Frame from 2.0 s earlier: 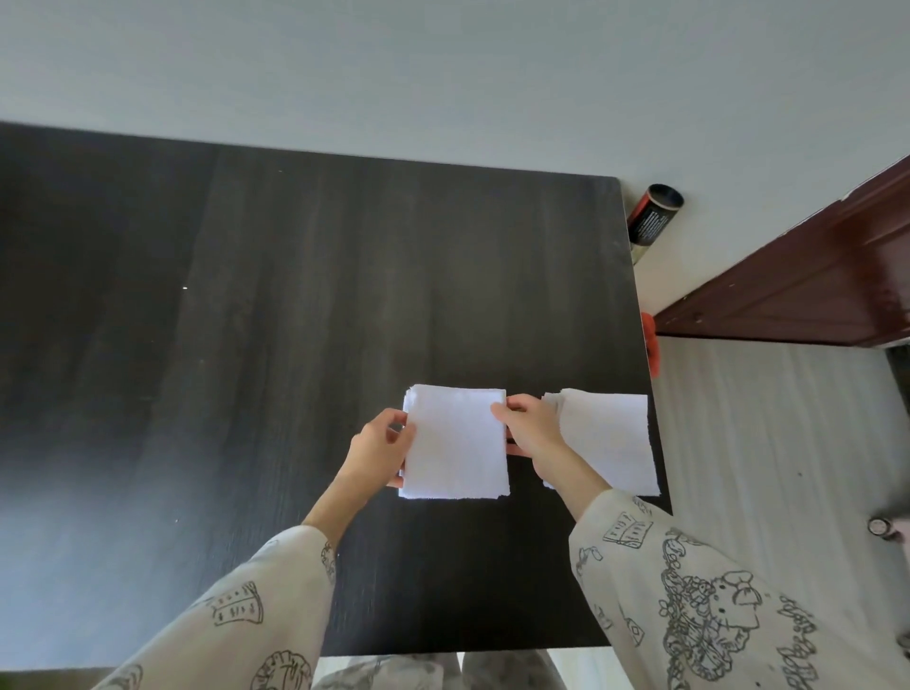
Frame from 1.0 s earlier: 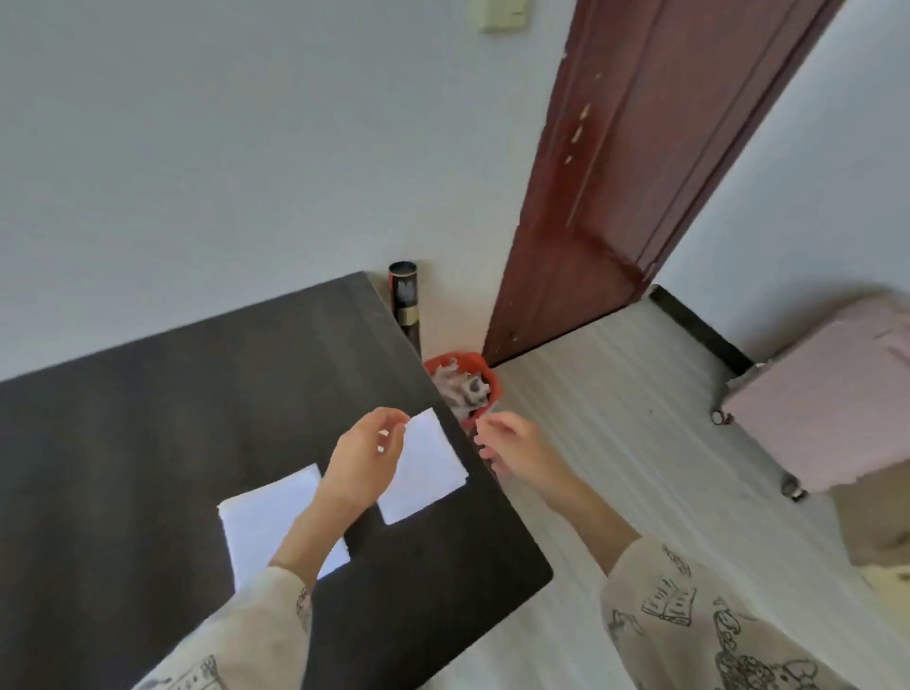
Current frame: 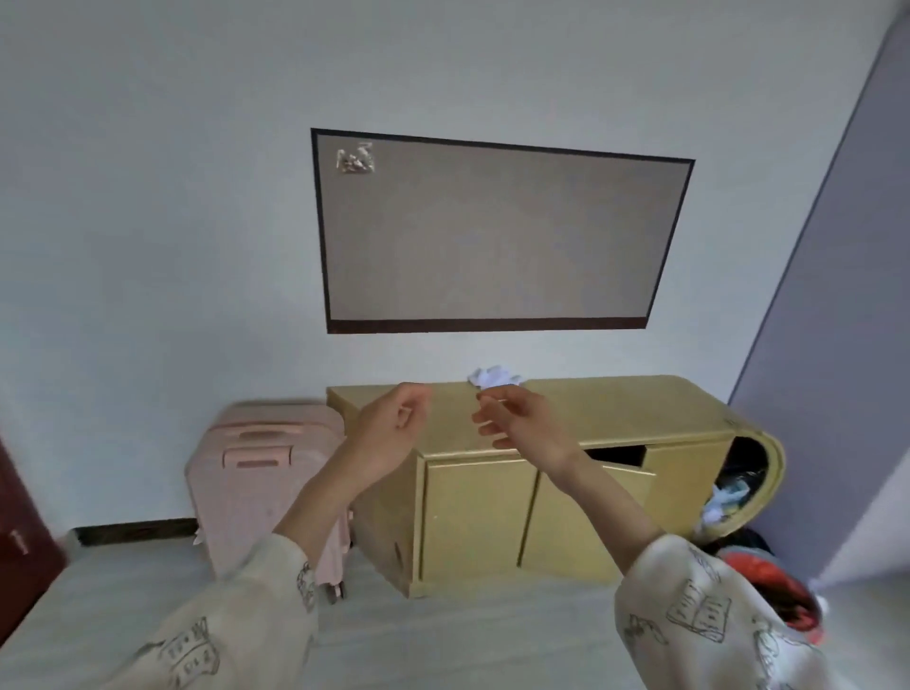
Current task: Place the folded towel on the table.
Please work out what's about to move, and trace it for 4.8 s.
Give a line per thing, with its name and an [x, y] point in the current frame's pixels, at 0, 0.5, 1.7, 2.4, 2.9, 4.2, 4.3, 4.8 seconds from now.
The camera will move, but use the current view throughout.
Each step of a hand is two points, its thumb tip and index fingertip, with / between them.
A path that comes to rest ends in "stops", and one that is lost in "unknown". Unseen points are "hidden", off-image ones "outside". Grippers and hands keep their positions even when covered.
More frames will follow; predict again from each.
small white towel: [496, 376] [496, 376] [501, 374] [513, 341] [534, 316] [543, 416] stops
left hand: [429, 404]/[437, 395] [496, 322]/[501, 323] [483, 376]/[494, 367] [491, 332]/[495, 334] [509, 306]/[504, 309] [506, 407]/[505, 411] stops
right hand: [483, 400]/[473, 401] [529, 319]/[523, 321] [513, 382]/[516, 376] [526, 343]/[529, 343] [556, 315]/[556, 315] [565, 402]/[564, 408] stops

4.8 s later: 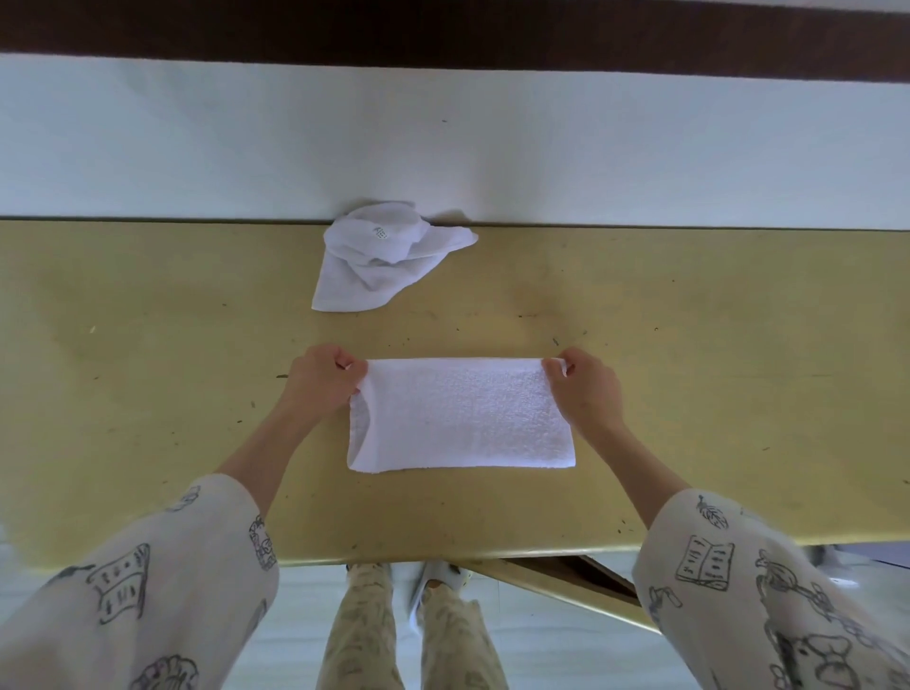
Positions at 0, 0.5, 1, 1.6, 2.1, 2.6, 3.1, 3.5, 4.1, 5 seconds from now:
small white towel: [461, 414] [461, 415] [462, 414] [451, 416] [454, 418] [457, 414] [530, 412] [510, 400] [527, 412] [515, 411]
left hand: [357, 361]/[356, 373] [353, 351]/[331, 371] [435, 408]/[435, 369] [370, 378]/[346, 358] [383, 389]/[362, 394] [373, 366]/[363, 367] [527, 357]/[514, 354] [552, 390]/[557, 376] [516, 415]/[520, 393] [497, 412]/[496, 370]
right hand: [555, 359]/[554, 373] [553, 352]/[573, 364] [487, 399]/[514, 361] [485, 395]/[514, 357] [485, 396]/[514, 358] [491, 392]/[515, 354] [573, 404]/[554, 399] [571, 397]/[561, 421] [570, 397]/[566, 404] [535, 407]/[547, 376]

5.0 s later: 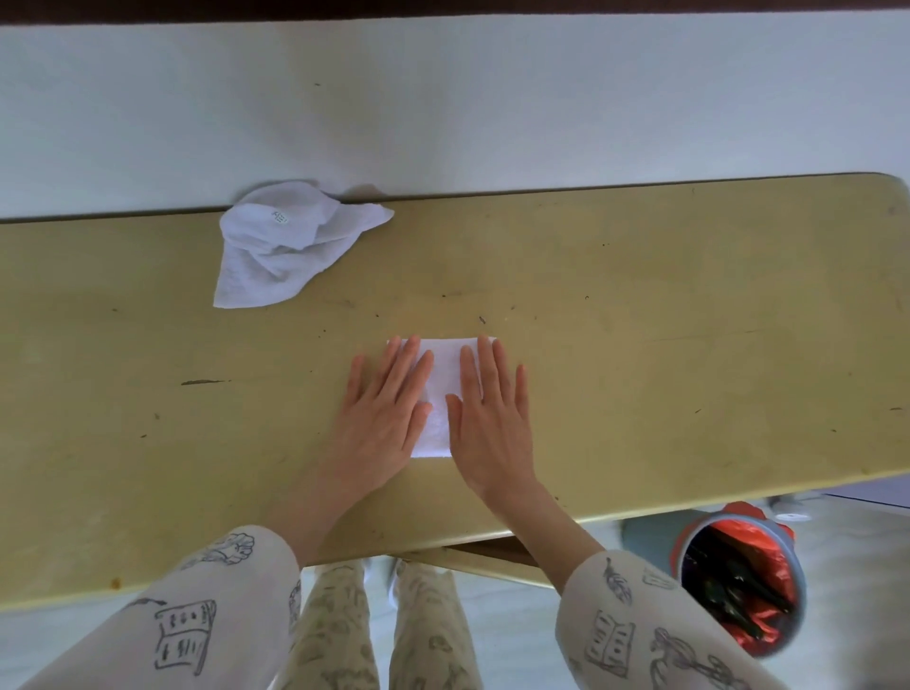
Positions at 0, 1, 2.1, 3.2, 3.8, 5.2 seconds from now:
small white towel: [441, 397] [484, 449] [117, 632] hidden hidden hidden
left hand: [422, 400]/[420, 356] [449, 481]/[449, 422] [83, 689]/[98, 625] unknown
right hand: [458, 392]/[473, 357] [522, 431]/[544, 431] [164, 575]/[185, 550] unknown

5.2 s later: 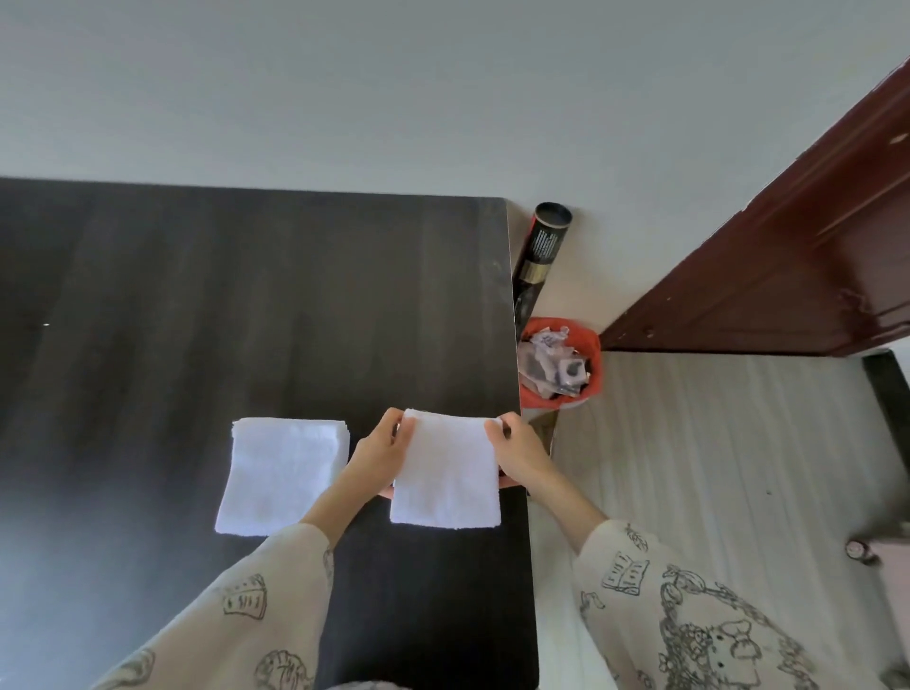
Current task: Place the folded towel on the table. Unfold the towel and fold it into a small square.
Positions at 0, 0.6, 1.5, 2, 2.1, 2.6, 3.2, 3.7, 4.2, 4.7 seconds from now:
small white towel: [446, 469] [448, 474] [456, 507] hidden hidden hidden hidden hidden hidden hidden
left hand: [409, 416]/[413, 426] [410, 422]/[413, 428] [503, 423]/[504, 395] outside outside unknown
right hand: [491, 418]/[489, 421] [489, 421]/[490, 426] [600, 473]/[593, 478] outside outside unknown

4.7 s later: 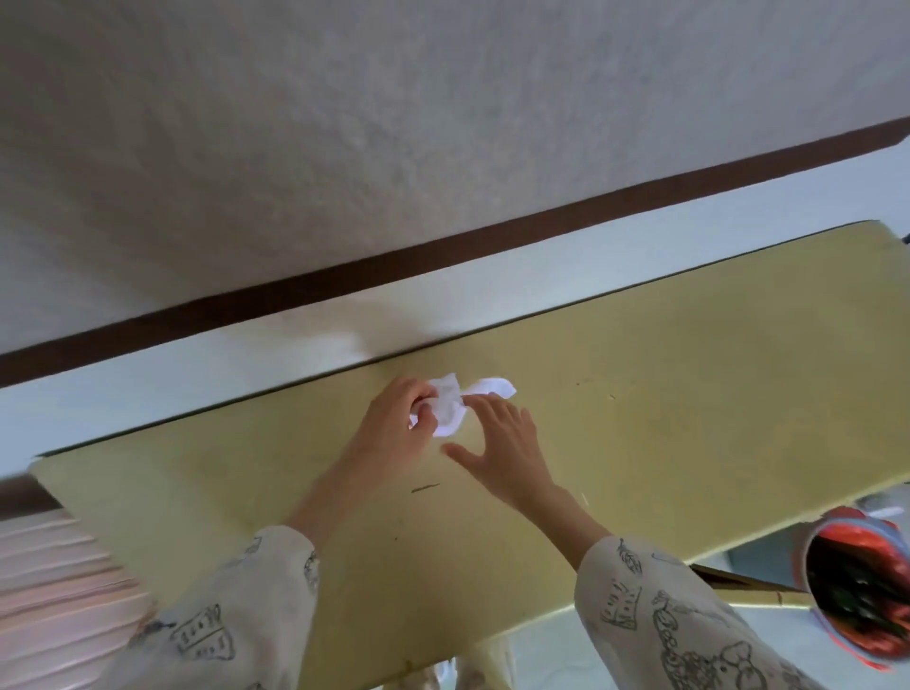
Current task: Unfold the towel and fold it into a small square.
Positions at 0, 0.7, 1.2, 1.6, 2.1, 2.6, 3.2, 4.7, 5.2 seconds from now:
small white towel: [449, 403] [392, 426] [367, 330] [421, 480] [431, 506] [438, 486] stops
left hand: [425, 402]/[432, 395] [298, 350]/[310, 356] [205, 307]/[208, 316] [325, 543]/[324, 537] [335, 511]/[338, 505] [352, 453]/[354, 457] [352, 457]/[349, 458] [402, 496]/[393, 458] [384, 461]/[361, 444]
right hand: [442, 440]/[461, 400] [479, 387]/[474, 378] [486, 268]/[497, 294] [485, 512]/[497, 503] [512, 478]/[523, 505] [502, 432]/[514, 450] [500, 430]/[512, 443] [449, 481]/[465, 436] [449, 479]/[465, 434]

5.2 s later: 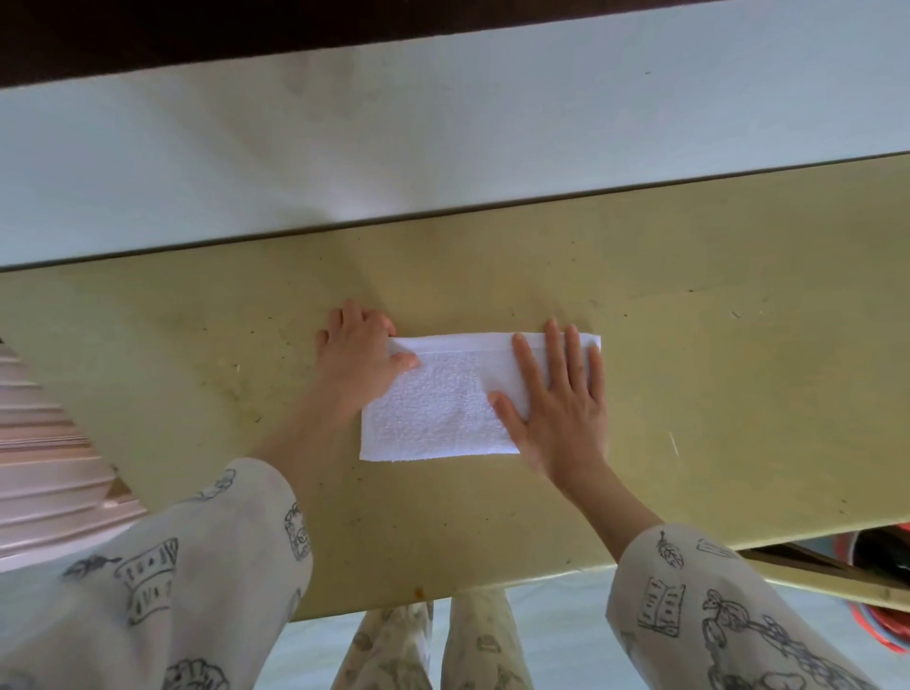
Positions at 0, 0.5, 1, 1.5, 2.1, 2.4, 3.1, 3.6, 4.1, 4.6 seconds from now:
small white towel: [473, 397] [475, 395] [478, 396] [532, 398] [538, 384] [556, 394] [546, 393] [541, 392] [544, 404] [501, 479]
left hand: [415, 352]/[387, 327] [403, 375]/[385, 374] [375, 359]/[369, 381] [480, 328]/[470, 337] [594, 358]/[585, 351] [562, 371]/[575, 349] [508, 365]/[510, 330] [527, 394]/[522, 344] [521, 404]/[521, 359] [470, 477]/[480, 427]
right hand: [498, 388]/[524, 336] [497, 388]/[524, 336] [464, 390]/[474, 343] [603, 377]/[589, 355] [612, 389]/[592, 388] [598, 373]/[589, 377] [603, 368]/[607, 364] [557, 376]/[583, 338] [578, 370]/[579, 351] [533, 420]/[544, 411]

